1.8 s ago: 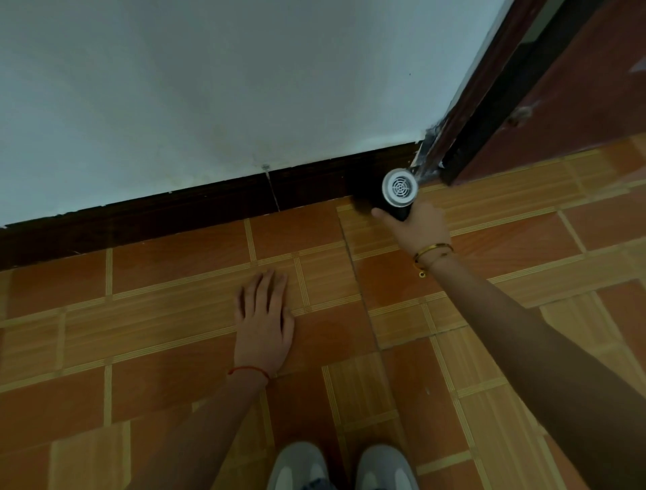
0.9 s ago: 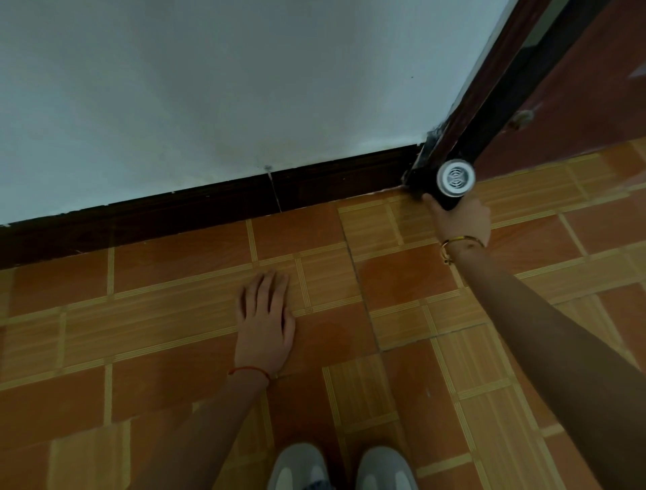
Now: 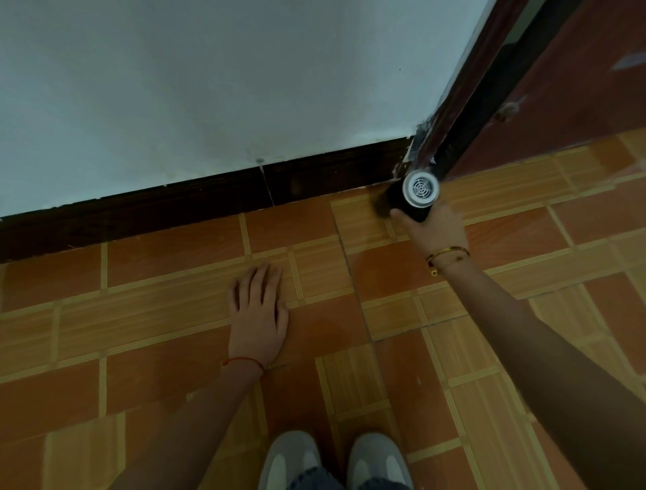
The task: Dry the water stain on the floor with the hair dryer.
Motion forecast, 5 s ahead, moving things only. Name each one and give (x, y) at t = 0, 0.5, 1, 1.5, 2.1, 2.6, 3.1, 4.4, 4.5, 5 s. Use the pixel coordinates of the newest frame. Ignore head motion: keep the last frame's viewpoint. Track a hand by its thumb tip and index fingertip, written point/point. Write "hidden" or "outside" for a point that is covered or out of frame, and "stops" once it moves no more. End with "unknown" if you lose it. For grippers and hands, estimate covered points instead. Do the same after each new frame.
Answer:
black hair dryer: (411, 195) (408, 257) (427, 304) (431, 263) (424, 192) (420, 185) (378, 193) (291, 218) (307, 211) (245, 226)
left hand: (279, 301)/(275, 271) (279, 301)/(275, 272) (303, 304)/(299, 279) (299, 297)/(295, 269) (299, 294)/(295, 268) (300, 294)/(295, 267) (299, 295)/(294, 268) (225, 315)/(218, 290) (216, 318)/(208, 292) (182, 316)/(170, 293)
right hand: (392, 209)/(413, 214) (391, 274)/(414, 259) (417, 326)/(429, 311) (412, 277)/(435, 264) (404, 200)/(433, 203) (398, 193)/(423, 202) (361, 205)/(389, 189) (277, 231)/(301, 206) (288, 223)/(317, 201) (228, 240)/(251, 208)

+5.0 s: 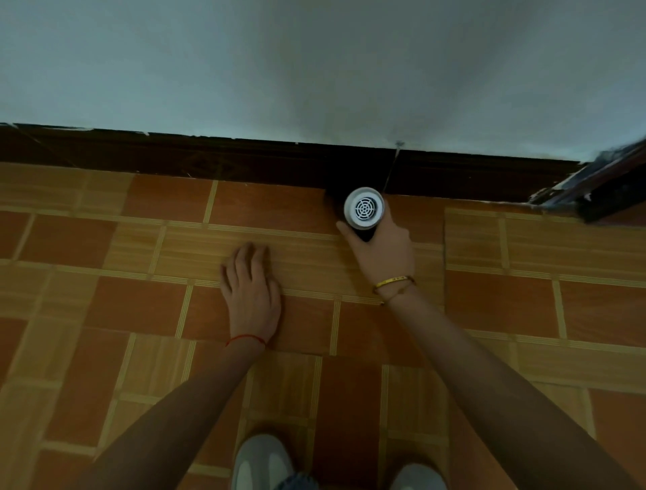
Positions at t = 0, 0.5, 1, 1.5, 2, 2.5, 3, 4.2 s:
black hair dryer: (359, 210) (322, 200) (248, 183) (227, 180) (304, 190) (370, 198) (450, 208) (543, 219)
left hand: (267, 276)/(261, 250) (258, 274)/(248, 248) (258, 274)/(247, 247) (259, 273)/(247, 247) (259, 274)/(249, 250) (261, 277)/(252, 252) (326, 279)/(330, 255) (370, 285)/(369, 259)
right hand: (340, 219)/(371, 193) (301, 210)/(330, 180) (232, 198)/(253, 162) (213, 195)/(231, 161) (286, 206)/(312, 173) (350, 213)/(382, 185) (425, 224)/(458, 208) (513, 227)/(551, 225)

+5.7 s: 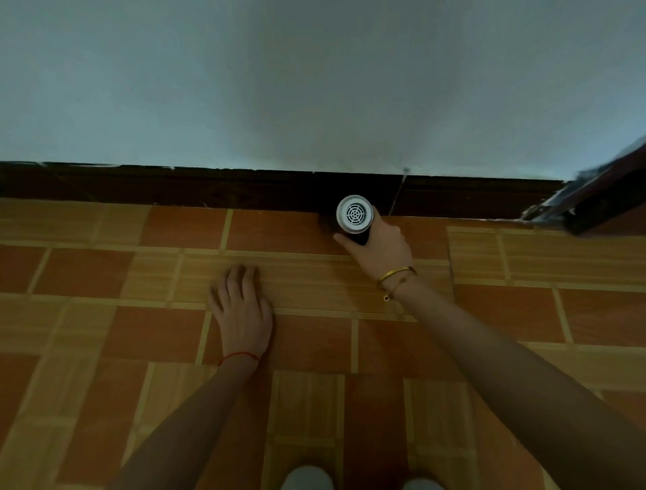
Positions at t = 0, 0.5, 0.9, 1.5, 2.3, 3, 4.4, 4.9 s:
black hair dryer: (350, 217) (265, 204) (229, 203) (363, 214) (514, 235) (558, 234) (375, 217) (274, 207)
left hand: (258, 295)/(250, 272) (254, 295)/(243, 271) (253, 294)/(243, 270) (267, 298)/(266, 274) (349, 297)/(347, 275) (368, 306)/(368, 280) (283, 299)/(279, 273) (281, 300)/(275, 272)
right hand: (335, 232)/(360, 203) (250, 222)/(268, 187) (219, 220)/(234, 186) (347, 232)/(367, 207) (491, 251)/(511, 246) (535, 245)/(556, 255) (358, 233)/(378, 209) (263, 223)/(279, 192)

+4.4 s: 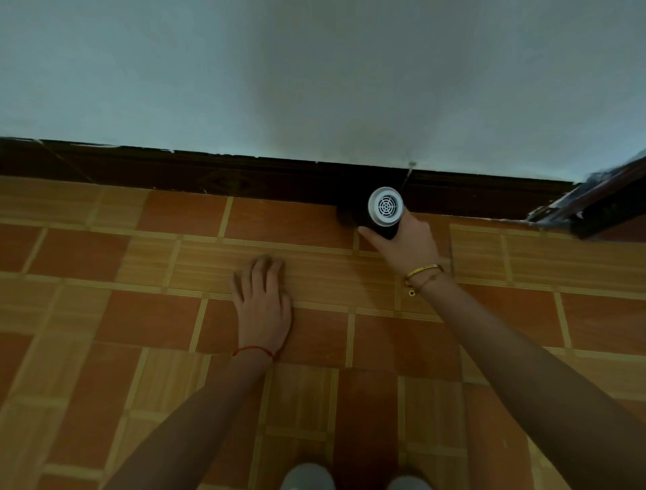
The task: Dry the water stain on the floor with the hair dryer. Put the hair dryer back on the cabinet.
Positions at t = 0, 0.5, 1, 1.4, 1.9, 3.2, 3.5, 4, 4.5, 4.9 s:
black hair dryer: (378, 211) (274, 196) (226, 189) (302, 199) (421, 216) (412, 313) (402, 298) hidden hidden hidden
left hand: (280, 291)/(277, 264) (278, 291)/(273, 262) (277, 289)/(272, 261) (278, 290)/(273, 263) (281, 291)/(274, 269) (325, 334)/(331, 324) (317, 321)/(321, 312) unknown
right hand: (359, 226)/(381, 203) (263, 212)/(281, 181) (217, 206)/(234, 176) (287, 215)/(308, 188) (401, 232)/(422, 223) (418, 318)/(394, 327) (414, 304)/(389, 327) unknown

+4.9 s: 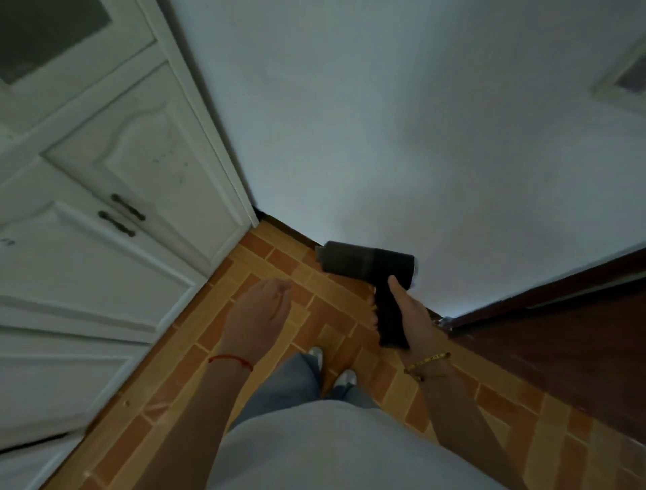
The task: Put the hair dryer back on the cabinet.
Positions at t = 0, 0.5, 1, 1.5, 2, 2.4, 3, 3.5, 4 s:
black hair dryer: (378, 272) (239, 299) outside outside outside outside outside outside outside
left hand: (287, 291)/(292, 286) (128, 371)/(135, 359) outside outside outside outside outside outside outside
right hand: (383, 278)/(368, 298) (244, 305)/(241, 316) outside outside outside outside outside outside outside

